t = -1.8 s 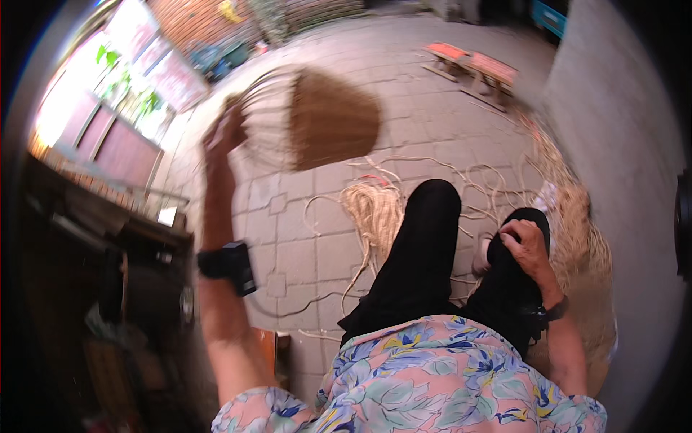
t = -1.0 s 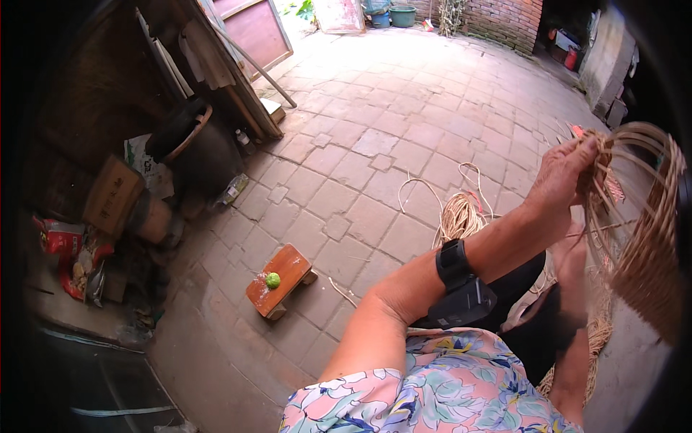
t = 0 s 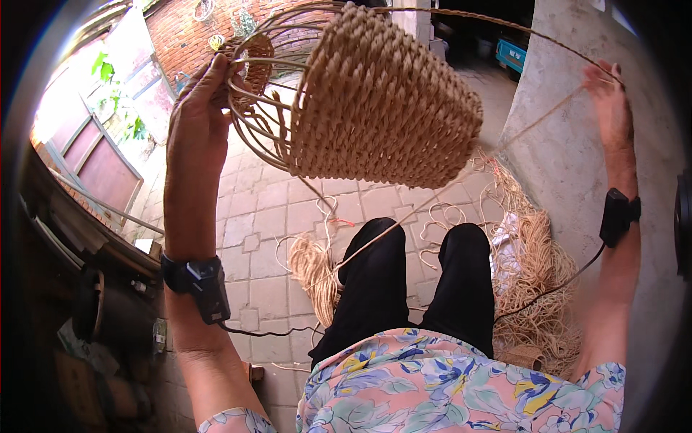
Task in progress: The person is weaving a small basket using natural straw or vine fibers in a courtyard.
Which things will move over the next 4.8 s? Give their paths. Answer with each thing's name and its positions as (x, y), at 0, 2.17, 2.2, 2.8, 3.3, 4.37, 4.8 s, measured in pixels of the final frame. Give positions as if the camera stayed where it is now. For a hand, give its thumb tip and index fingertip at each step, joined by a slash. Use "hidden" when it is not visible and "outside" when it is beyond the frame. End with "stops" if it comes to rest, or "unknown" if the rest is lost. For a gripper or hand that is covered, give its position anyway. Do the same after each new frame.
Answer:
partly woven straw basket: (362, 100) (433, 266) (432, 266) (441, 263) stops
straw weaving cord: (551, 41) (468, 274) (468, 274) (463, 275) (491, 236) (473, 259) (465, 241)
left hand: (212, 64)/(229, 56) (431, 292)/(436, 277) (432, 294)/(434, 278) (415, 268)/(423, 261) (442, 268)/(441, 263) (446, 265)/(454, 257) (431, 246)/(428, 240)
right hand: (615, 69)/(597, 59) (482, 270)/(473, 281) (481, 271)/(472, 282) (471, 278)/(464, 288) (487, 238)/(483, 234) (493, 252)/(485, 254) (465, 227)/(459, 224)

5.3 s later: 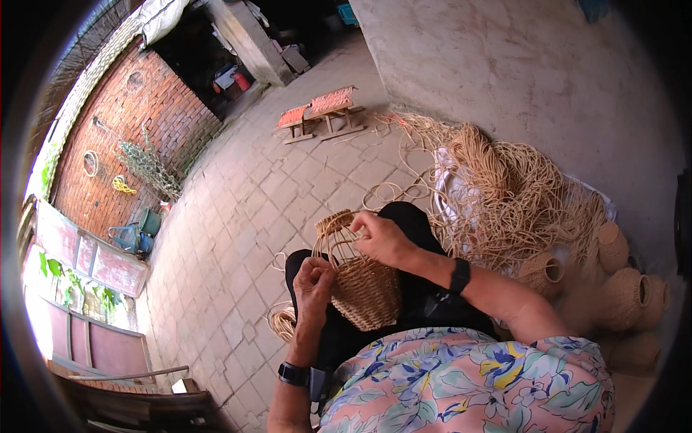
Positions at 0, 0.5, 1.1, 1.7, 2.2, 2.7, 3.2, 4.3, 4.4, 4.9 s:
straw weaving cord: (355, 236) (409, 233) (366, 226) (402, 240) (390, 237) (404, 244) (432, 240) (390, 240) (390, 246) (425, 264)
left hand: (333, 269)/(329, 267) (351, 260)/(350, 249) (347, 262)/(344, 252) (341, 267)/(337, 260) (370, 270)/(378, 252) (383, 262)/(384, 250) (387, 262)/(388, 251) (388, 261)/(388, 250) (386, 259)/(386, 247) (352, 261)/(351, 253)
right hand: (360, 238)/(361, 233) (429, 216)/(425, 222) (365, 235)/(367, 231) (418, 232)/(417, 221) (391, 239)/(396, 228) (399, 221)/(404, 205) (479, 234)/(483, 233) (393, 237)/(393, 232) (392, 241)/(397, 238) (532, 199)/(539, 199)

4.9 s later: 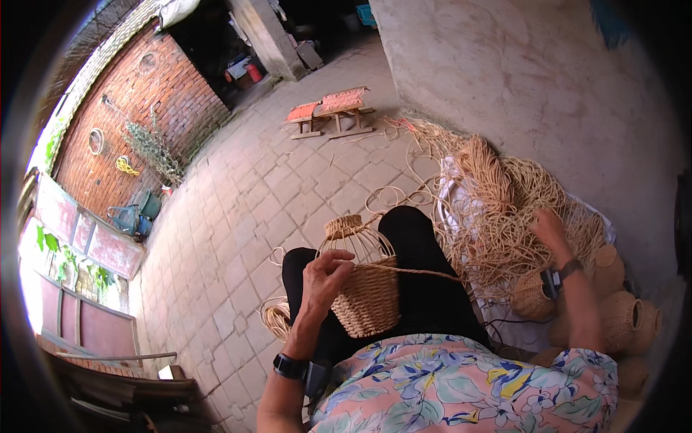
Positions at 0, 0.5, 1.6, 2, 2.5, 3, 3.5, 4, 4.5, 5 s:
straw weaving cord: (422, 272) (409, 253) (412, 256) (391, 256) (368, 228) (365, 244) (410, 247) (374, 237) (359, 240) (385, 246)
left hand: (351, 264)/(351, 256) (340, 272)/(340, 272) (337, 275)/(339, 279) (341, 271)/(344, 265) (347, 265)/(348, 262) (330, 268)/(328, 266) (347, 263)/(347, 255) (348, 263)/(347, 250) (330, 269)/(326, 261) (332, 269)/(326, 263)
right hand: (533, 215)/(540, 215) (402, 250)/(381, 259) (348, 256)/(345, 245) (403, 247)/(402, 249) (367, 246)/(364, 238) (374, 256)/(371, 242) (427, 235)/(427, 240) (371, 241)/(368, 236) (363, 247)/(363, 233) (404, 243)/(386, 231)

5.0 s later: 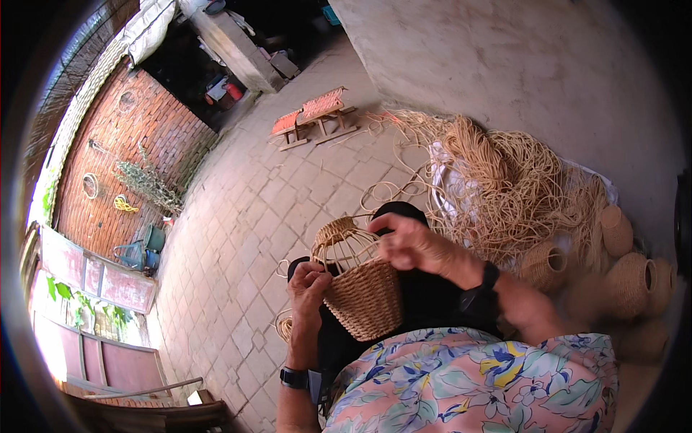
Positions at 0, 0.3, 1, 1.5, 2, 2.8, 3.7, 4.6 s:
partly woven straw basket: (358, 281) (358, 282) (357, 283) (356, 284) (355, 284) (357, 283) (354, 277) (336, 275)
straw weaving cord: (373, 247) (393, 247) (404, 262) (426, 245) (410, 255) (450, 250) (406, 320) (406, 320)
left hand: (329, 276)/(322, 271) (331, 275)/(322, 275) (330, 275)/(326, 278) (330, 275)/(327, 277) (326, 275)/(324, 278) (331, 273)/(328, 274) (318, 265)/(312, 266) (314, 230)/(308, 224)
right hand: (392, 240)/(374, 231) (407, 238)/(397, 229) (388, 239)/(396, 216) (480, 239)/(482, 234) (433, 262)/(442, 259) (519, 238)/(523, 236) (388, 214)/(389, 201) (394, 214)/(395, 200)

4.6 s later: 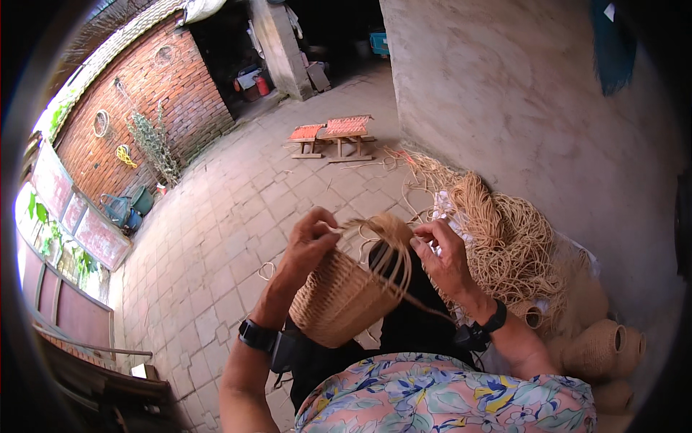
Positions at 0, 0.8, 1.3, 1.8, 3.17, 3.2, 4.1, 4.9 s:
partly woven straw basket: (348, 284) (359, 274) (328, 290) (345, 285) (347, 295) (349, 293) (348, 285) (351, 286)
left hand: (338, 237)/(335, 230) (329, 250)/(325, 239) (359, 275)/(368, 264) (319, 249)/(317, 236) (333, 263)/(327, 250) (334, 263)/(326, 250) (349, 305)/(350, 296) (346, 299)/(346, 290)
right hand: (415, 242)/(419, 230) (379, 230)/(383, 238) (396, 279)/(398, 274) (382, 303)/(378, 302) (390, 318)/(379, 307) (390, 319)/(379, 308) (390, 291)/(379, 284) (390, 310)/(369, 297)

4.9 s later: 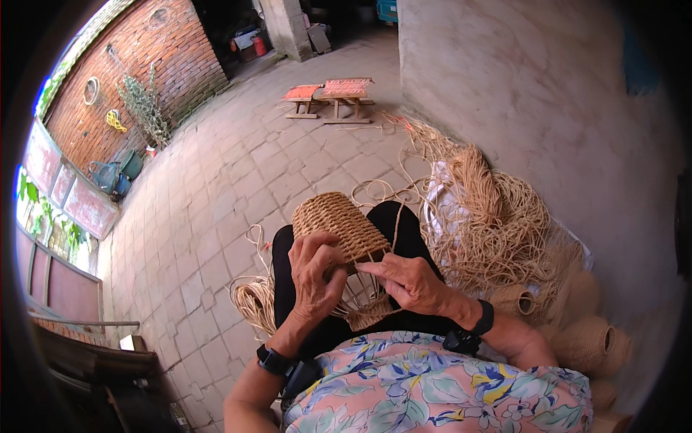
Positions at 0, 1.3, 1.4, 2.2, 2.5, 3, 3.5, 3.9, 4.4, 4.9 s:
partly woven straw basket: (344, 254) (342, 254) (344, 234) (353, 260) (350, 263) (341, 265) stops
straw weaving cord: (397, 227) (397, 227) (397, 227) (397, 227) (358, 266) (339, 256) (345, 260) (349, 259) (350, 253) (349, 251)
left hand: (337, 269)/(338, 259) (336, 260)/(342, 252) (341, 250)/(354, 242) (321, 248)/(319, 257) (323, 250)/(324, 261) (321, 264)/(325, 257) (328, 263)/(333, 255) (331, 261)/(335, 255) (337, 258)/(335, 255) (345, 263)/(341, 261)
right hand: (386, 283)/(363, 269) (377, 266)/(383, 259) (379, 236)/(380, 229) (336, 205)/(330, 201) (363, 271)/(355, 268) (350, 265)/(347, 259) (353, 267)/(355, 261) (357, 263)/(362, 259) (365, 260)/(358, 255) (354, 253)/(353, 247)

